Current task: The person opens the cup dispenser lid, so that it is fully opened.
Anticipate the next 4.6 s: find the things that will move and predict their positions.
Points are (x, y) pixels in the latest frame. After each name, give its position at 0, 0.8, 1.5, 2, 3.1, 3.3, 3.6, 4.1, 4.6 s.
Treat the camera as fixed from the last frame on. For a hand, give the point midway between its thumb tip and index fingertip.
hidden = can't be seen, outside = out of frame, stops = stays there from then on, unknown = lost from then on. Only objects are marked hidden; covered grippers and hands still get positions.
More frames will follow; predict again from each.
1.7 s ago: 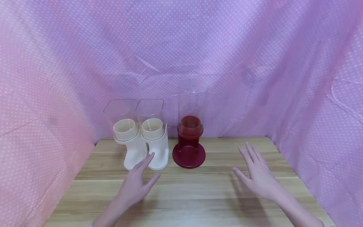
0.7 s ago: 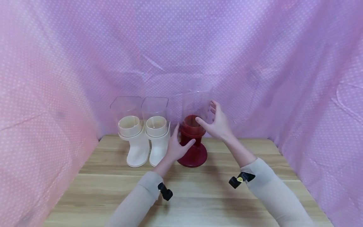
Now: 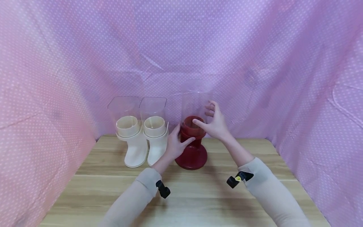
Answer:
dark red cup dispenser base: (192, 143) (194, 159) (193, 171) (190, 177) (188, 184) stops
clear cylindrical dispenser lid: (197, 112) (202, 117) (201, 129) (199, 136) (197, 143) stops
left hand: (188, 130) (188, 143) (185, 156) (182, 164) (180, 167) (181, 167) (179, 167) (180, 169) (177, 167)
right hand: (200, 111) (206, 124) (206, 137) (203, 145) (202, 154) (204, 152) (204, 154) (198, 157) (198, 162)

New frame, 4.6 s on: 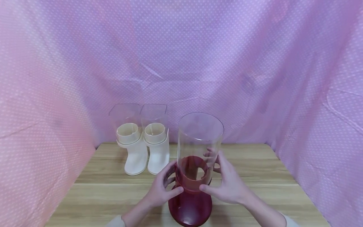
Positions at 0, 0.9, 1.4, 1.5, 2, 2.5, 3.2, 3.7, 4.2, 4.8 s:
left hand: (179, 175) (181, 174) (184, 176) (183, 176) (185, 176) (187, 177) (188, 180) stops
right hand: (201, 169) (200, 167) (197, 164) (197, 165) (198, 163) (205, 136) (203, 137) (201, 135) (201, 132) (202, 135)

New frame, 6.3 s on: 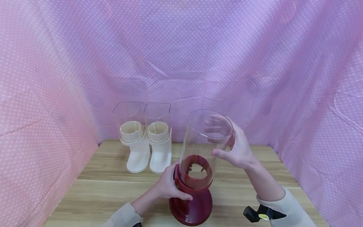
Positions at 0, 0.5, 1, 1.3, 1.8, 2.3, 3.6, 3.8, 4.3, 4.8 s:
dark red cup dispenser base: (192, 190) (192, 189) (192, 189) (192, 189) (192, 189) (192, 188) (192, 185) (192, 183) stops
clear cylindrical dispenser lid: (204, 147) (206, 141) (224, 125) (233, 123) (236, 130) (232, 139) (230, 150) stops
left hand: (191, 183) (190, 182) (190, 179) (190, 179) (188, 175) (189, 175) (189, 170) (189, 166) (185, 168) (186, 164)
right hand: (208, 135) (212, 124) (236, 105) (242, 106) (242, 117) (240, 127) (235, 139) (233, 140) (234, 134) (235, 135)

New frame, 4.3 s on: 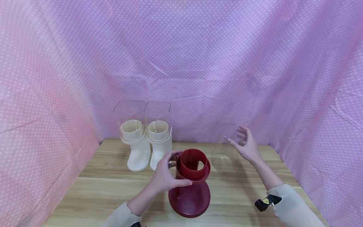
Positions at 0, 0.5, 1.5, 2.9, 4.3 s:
dark red cup dispenser base: (191, 183) (194, 183) (198, 182) (199, 155) (195, 156)
left hand: (186, 167) (187, 164) (189, 163) (198, 133) (191, 146)
right hand: (235, 133) (235, 134) (236, 134) (235, 134) (236, 145)

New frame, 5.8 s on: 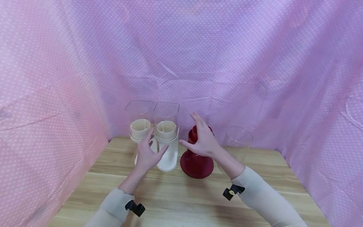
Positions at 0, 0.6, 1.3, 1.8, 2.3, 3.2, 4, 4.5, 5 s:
white cup dispenser with clear lid: (167, 136) (167, 135) (171, 138) (189, 149) (203, 162) (206, 174) stops
left hand: (159, 137) (160, 128) (163, 131) (180, 143) (195, 156) (195, 169) (195, 163) (196, 167) (197, 170)
right hand: (184, 128) (173, 115) (180, 116) (199, 126) (215, 141) (218, 157) (219, 151) (220, 151) (221, 156)

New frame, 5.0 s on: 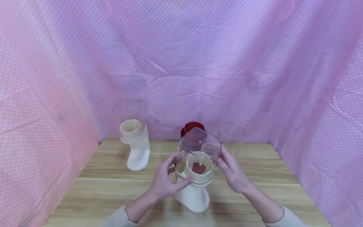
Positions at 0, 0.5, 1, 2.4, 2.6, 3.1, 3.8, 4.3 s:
white cup dispenser with clear lid: (197, 171) (196, 170) (195, 168) (191, 165) stops
right hand: (211, 152) (209, 150) (210, 151) (205, 133) (195, 124) (179, 139) (180, 142) (180, 141)

